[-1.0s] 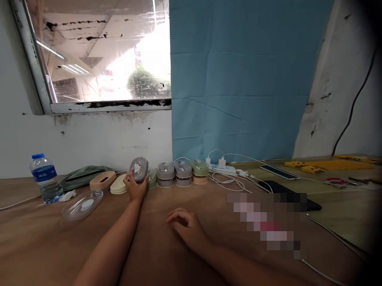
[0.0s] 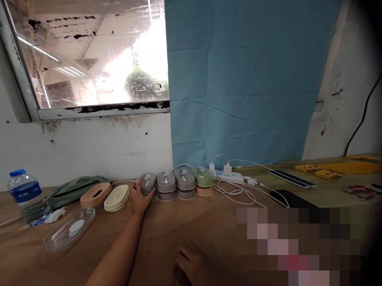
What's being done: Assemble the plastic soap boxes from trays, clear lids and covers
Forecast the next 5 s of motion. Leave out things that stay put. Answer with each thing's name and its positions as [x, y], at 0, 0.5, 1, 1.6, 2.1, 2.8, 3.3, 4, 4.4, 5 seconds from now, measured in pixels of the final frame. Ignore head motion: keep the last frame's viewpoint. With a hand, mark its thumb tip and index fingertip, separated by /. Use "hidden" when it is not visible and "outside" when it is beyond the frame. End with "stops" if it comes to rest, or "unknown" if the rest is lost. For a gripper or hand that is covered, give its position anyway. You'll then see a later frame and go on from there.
cream soap tray: [116, 196] [116, 196] [119, 193] [154, 230] [153, 279] [152, 279] outside outside outside outside
peach slotted cover: [96, 195] [96, 195] [96, 195] [96, 195] [96, 195] [91, 186] [153, 240] [160, 269] stops
left hand: [152, 188]/[143, 178] [146, 187]/[138, 178] [122, 199]/[119, 194] [140, 245]/[140, 252] [124, 228]/[127, 220] [92, 197]/[92, 193] [129, 280]/[129, 270] [124, 279]/[134, 260] [83, 225]/[76, 217] [73, 217]/[71, 213]
right hand: [178, 282]/[175, 273] [178, 281]/[175, 274] [184, 282]/[175, 277] [185, 279]/[173, 268] outside outside [190, 282]/[186, 269] outside/[165, 247] outside/[167, 245] outside/[167, 246]

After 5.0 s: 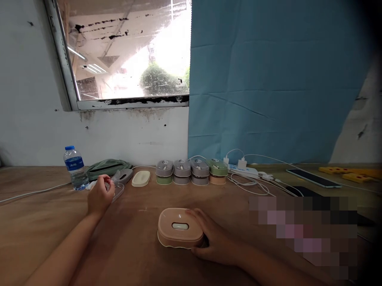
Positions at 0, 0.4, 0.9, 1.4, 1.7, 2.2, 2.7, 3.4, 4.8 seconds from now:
cream soap tray: [141, 178] [141, 178] [141, 178] [141, 178] [141, 178] [141, 178] [142, 177] [183, 226] [203, 249]
peach slotted cover: [180, 227] [181, 226] [181, 229] [180, 228] [181, 228] [180, 228] [180, 226] [195, 201] [147, 192]
clear lid with sticker: [114, 188] [162, 187] [180, 197] [182, 214] [180, 222] [179, 220] [180, 219] [198, 194] [146, 184]
left hand: [114, 182]/[112, 180] [150, 189]/[146, 189] [170, 211]/[166, 199] [158, 200]/[157, 194] [168, 216]/[165, 202] [171, 216]/[168, 207] [146, 189]/[146, 181] [176, 257]/[182, 240] [133, 199]/[148, 188]
right hand: [199, 252]/[187, 212] [199, 246]/[191, 205] [189, 243]/[199, 196] [194, 235]/[196, 196] [193, 242]/[188, 207] [195, 248]/[189, 207] [196, 252]/[188, 208] [204, 213]/[207, 194] [200, 215]/[200, 201]

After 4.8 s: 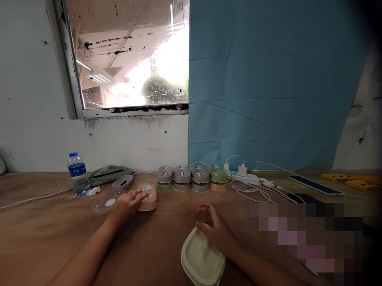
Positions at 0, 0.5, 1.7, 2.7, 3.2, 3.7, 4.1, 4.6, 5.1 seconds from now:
cream soap tray: [202, 257] [202, 257] [200, 255] [194, 245] [189, 250] [184, 251] [184, 251] [183, 258] hidden
peach slotted cover: [147, 199] [144, 194] [149, 182] stops
clear lid with sticker: [146, 191] [143, 188] [149, 177] stops
grey slotted cover: [123, 183] [123, 183] [119, 184] [191, 223] [187, 232] [185, 231] [185, 231] [187, 238] [186, 239]
clear lid with sticker: [106, 203] [106, 203] [106, 203] [106, 203] [106, 203] [133, 204] [160, 204] [173, 221] [180, 235]
left hand: [133, 206]/[148, 195] [147, 202]/[144, 190] [134, 182]/[131, 174] [174, 240]/[181, 231] [168, 241]/[175, 227] unknown
right hand: [199, 222]/[199, 208] [200, 224]/[199, 210] [198, 233]/[195, 231] [210, 211]/[206, 203] [205, 257]/[191, 218] [202, 254]/[190, 218] [199, 250]/[191, 215] [200, 262]/[191, 215] [199, 260]/[186, 226]

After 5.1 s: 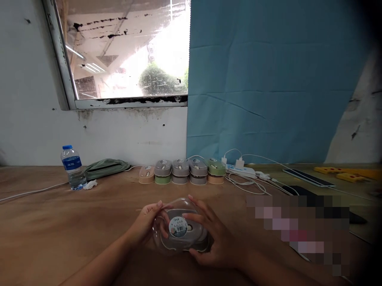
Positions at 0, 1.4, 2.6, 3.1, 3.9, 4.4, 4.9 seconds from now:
cream soap tray: hidden [183, 252] [178, 229] hidden hidden hidden hidden
grey slotted cover: [185, 230] [183, 232] [183, 216] [170, 201] [140, 165] [145, 168] [147, 169]
clear lid with sticker: [180, 226] [184, 223] [183, 209] [171, 196] [140, 159] [145, 162] [147, 163]
left hand: [163, 201]/[173, 208] [167, 254]/[177, 214] [163, 211]/[160, 202] [175, 209]/[153, 187] [132, 160]/[136, 162] [137, 164]/[140, 165] [138, 165]/[140, 164]
right hand: [197, 249]/[185, 217] [202, 262]/[185, 211] [191, 239]/[188, 201] [178, 227]/[181, 193] [192, 230]/[181, 217] unknown

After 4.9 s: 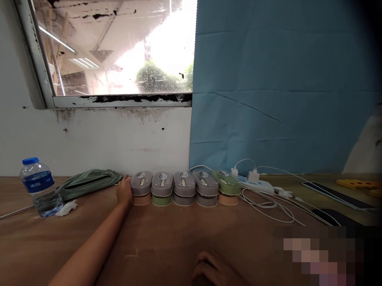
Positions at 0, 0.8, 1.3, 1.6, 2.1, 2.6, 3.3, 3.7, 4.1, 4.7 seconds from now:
grey slotted cover: [141, 185] [138, 190] [138, 190] [138, 190] [138, 190] [138, 190] [138, 190] [142, 186] [119, 197] outside
clear lid with sticker: [141, 178] [139, 181] [139, 181] [139, 181] [139, 181] [139, 181] [139, 181] [142, 179] [117, 191] outside
left hand: [129, 180]/[132, 179] [169, 285]/[166, 285] [148, 258]/[146, 262] [141, 262]/[141, 265] [141, 264]/[140, 265] [142, 262]/[141, 262] [137, 207]/[131, 194] [148, 190]/[136, 178] [128, 207]/[112, 198] outside
right hand: outside/[194, 281] [226, 278]/outside [230, 261]/[239, 272] [232, 258]/[241, 273] [233, 257]/[241, 271] [239, 264]/[243, 272] [237, 274]/[242, 281] [233, 271]/[237, 275] [233, 270]/[242, 278] [233, 281]/[226, 272]

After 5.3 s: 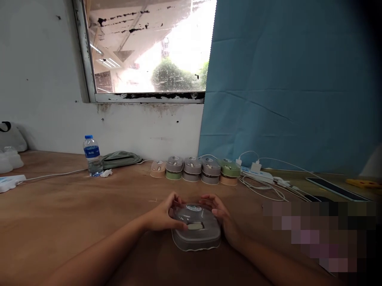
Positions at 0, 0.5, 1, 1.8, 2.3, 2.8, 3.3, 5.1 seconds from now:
cream soap tray: [198, 249] [198, 249] [194, 252] [189, 242] [189, 237] [189, 234] [193, 229] [193, 224]
grey slotted cover: [196, 230] [196, 230] [195, 230] [196, 223] [195, 219] [195, 218] [197, 212] hidden
clear lid with sticker: [195, 216] [178, 202] [169, 203] [141, 186] [126, 180] [126, 182] [129, 184] [129, 184]
left hand: [186, 230]/[180, 206] [166, 187]/[166, 198] [164, 195]/[162, 193] [144, 196]/[143, 196] [125, 189]/[126, 188] [130, 185]/[128, 185] [187, 226]/[181, 191] unknown
right hand: [211, 209]/[204, 198] [205, 214]/[200, 195] [205, 243]/[195, 215] [205, 248]/[197, 213] [202, 241]/[197, 210] [202, 239]/[198, 209] [201, 231]/[200, 203] [205, 210]/[203, 197]

